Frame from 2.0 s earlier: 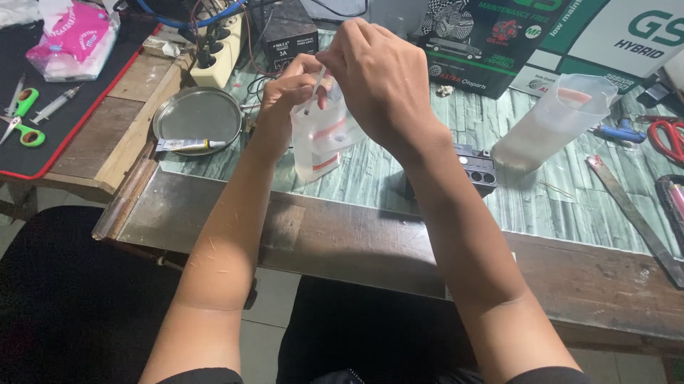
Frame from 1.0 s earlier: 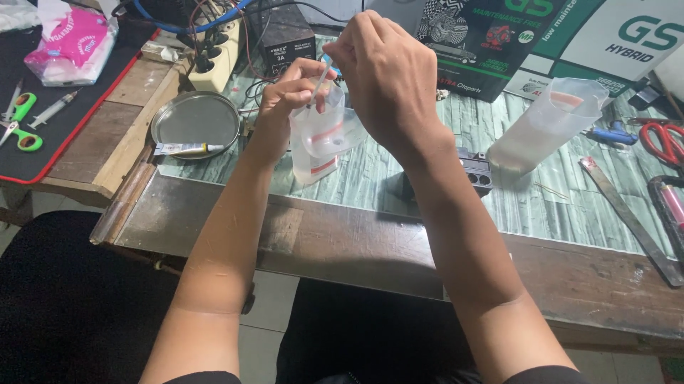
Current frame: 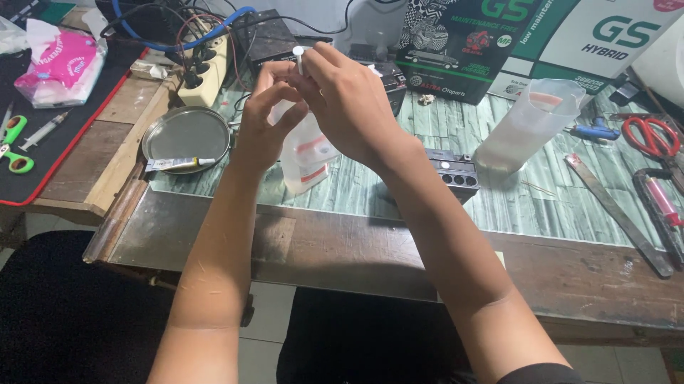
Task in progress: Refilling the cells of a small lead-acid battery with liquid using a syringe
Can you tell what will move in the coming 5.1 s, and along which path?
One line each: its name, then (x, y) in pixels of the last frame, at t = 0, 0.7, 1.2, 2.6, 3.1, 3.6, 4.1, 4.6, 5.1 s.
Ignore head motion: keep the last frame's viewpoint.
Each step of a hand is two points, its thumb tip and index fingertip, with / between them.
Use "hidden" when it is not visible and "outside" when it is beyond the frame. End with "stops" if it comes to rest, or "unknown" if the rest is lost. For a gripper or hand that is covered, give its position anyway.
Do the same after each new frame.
thin clear syringe with white plunger: (300, 73) (374, 55) (543, 110) (530, 128) (498, 132) (479, 135) (478, 144) stops
left hand: (308, 103)/(306, 108) (262, 92)/(286, 76) (271, 99)/(295, 91) (270, 97)/(294, 93) (270, 96)/(294, 92) (271, 96)/(294, 93) (264, 98)/(295, 93) stops
right hand: (296, 72)/(315, 88) (402, 25)/(384, 26) (644, 77)/(602, 78) (561, 106)/(541, 102) (480, 122)/(529, 98) (444, 140)/(514, 94) (448, 137)/(516, 97) (451, 137)/(510, 101) (455, 132)/(502, 107)

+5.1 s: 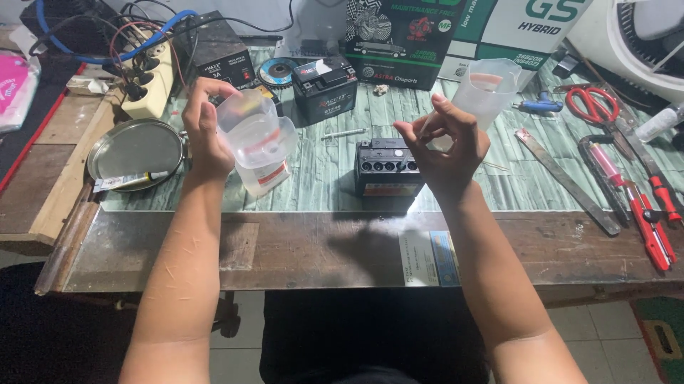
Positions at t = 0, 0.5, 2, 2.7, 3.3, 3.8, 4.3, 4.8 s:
thin clear syringe with white plunger: (422, 132) (423, 131) (354, 51) (242, 92) (240, 102) (243, 104) stops
left hand: (199, 104)/(236, 100) (199, 104)/(235, 99) (177, 63)/(195, 48) (257, 89)/(235, 79) (256, 107)/(238, 108) (249, 108)/(232, 108) stops
right hand: (398, 121)/(435, 92) (406, 113)/(428, 103) (367, 7)/(394, 1) (234, 85)/(233, 76) (237, 93)/(250, 97) (235, 90)/(240, 93) (237, 82)/(242, 83) (237, 79)/(242, 75)

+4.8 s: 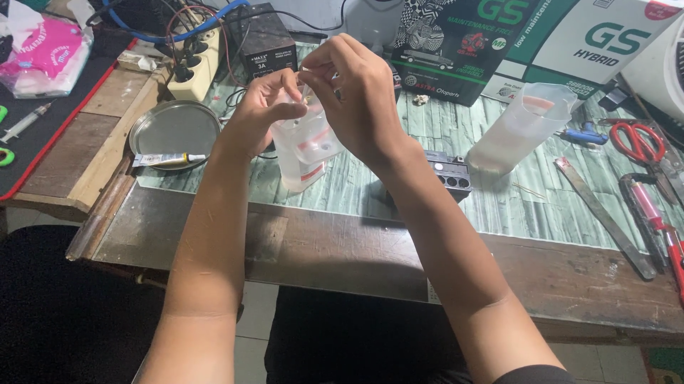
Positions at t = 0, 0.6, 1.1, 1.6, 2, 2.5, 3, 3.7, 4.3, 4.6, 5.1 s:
thin clear syringe with white plunger: (303, 101) (304, 104) (304, 103) (304, 102) (313, 103) (323, 81) (384, 72) (450, 109) (432, 121) (429, 124) (429, 139)
left hand: (306, 106)/(292, 105) (307, 107)/(292, 105) (305, 109)/(292, 106) (305, 109)/(294, 105) (308, 118)/(310, 106) (328, 99)/(304, 84) (391, 89)/(360, 89) (424, 125)/(420, 114) (436, 135)/(420, 131) (430, 138)/(418, 130) (423, 161)/(426, 131)
right hand: (304, 73)/(310, 70) (307, 64)/(318, 64) (310, 58)/(321, 59) (308, 57)/(322, 60) (329, 34)/(344, 43) (344, 31)/(366, 30) (387, 77)/(409, 67) (435, 109)/(454, 101) (424, 115)/(439, 108) (424, 119)/(437, 110) (437, 108)/(459, 96)

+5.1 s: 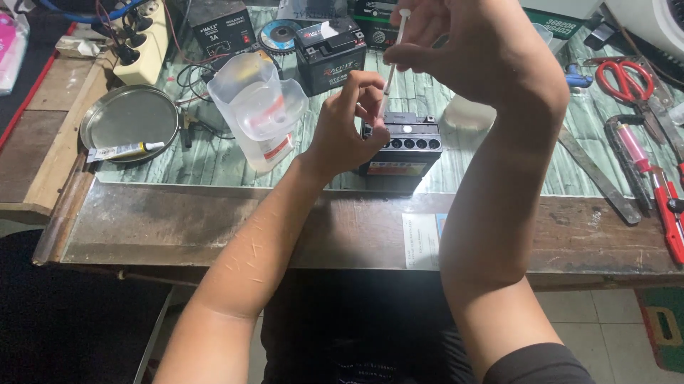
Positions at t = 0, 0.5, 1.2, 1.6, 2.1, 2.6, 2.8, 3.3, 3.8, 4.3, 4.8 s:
thin clear syringe with white plunger: (385, 98) (379, 105) (369, 122) (368, 123) (368, 121) (368, 119) (369, 120) (369, 121) hidden hidden hidden
left hand: (383, 124)/(381, 90) (384, 120)/(382, 127) (383, 120)/(375, 115) (381, 120)/(369, 124) (382, 114)/(376, 122) (380, 115)/(371, 125) (381, 115)/(374, 122) (382, 117)/(362, 132) (386, 116)/(371, 124) (383, 116)/(362, 135) (384, 117)/(364, 132)
right hand: (388, 62)/(409, 45) (383, 59)/(377, 54) (353, 64)/(366, 81) (358, 71)/(364, 82) (374, 78)/(390, 84) (369, 76)/(394, 82) (367, 76)/(394, 80) (382, 76)/(396, 79) (326, 84)/(393, 95) (338, 93)/(391, 95) (334, 99)/(378, 96)

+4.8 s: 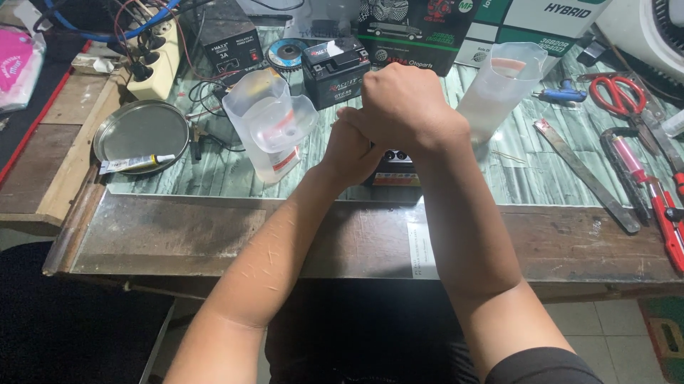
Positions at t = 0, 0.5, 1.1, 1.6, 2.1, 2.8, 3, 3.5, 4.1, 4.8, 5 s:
thin clear syringe with white plunger: hidden hidden hidden (372, 49) (209, 29) (259, 84) (261, 84) (258, 90) hidden hidden hidden
left hand: (389, 131)/(369, 146) (388, 131)/(371, 144) (386, 128)/(375, 136) (383, 65)/(369, 63) (220, 36)/outside (271, 92)/(276, 84) (254, 86)/(278, 86) (273, 97)/(274, 106) (277, 100)/(264, 101) (283, 100)/(270, 100) (279, 109)/(271, 101)
right hand: (342, 114)/(384, 112) (338, 109)/(377, 104) (342, 94)/(381, 83) (398, 17)/(410, 24) (307, 51)/(328, 22) (266, 79)/(273, 72) (271, 89)/(279, 92) (262, 93)/(265, 82) (261, 87)/(268, 83) (264, 85)/(270, 87) (260, 90)/(266, 89)

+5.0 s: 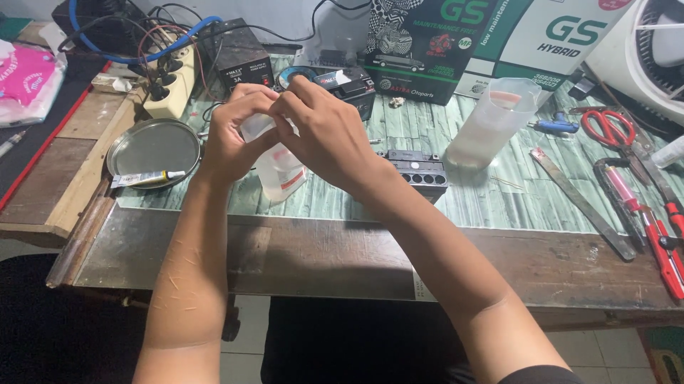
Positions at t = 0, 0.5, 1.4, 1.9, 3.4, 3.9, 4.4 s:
left hand: (293, 131)/(285, 123) (278, 129)/(281, 126) (270, 125)/(278, 127) (270, 124)/(281, 124) (267, 127)/(278, 127) stops
right hand: (276, 113)/(282, 112) (276, 121)/(277, 116) (272, 118)/(280, 111) (278, 106)/(288, 111) (283, 92)/(303, 102) (291, 86)/(305, 97) (286, 90)/(304, 94)

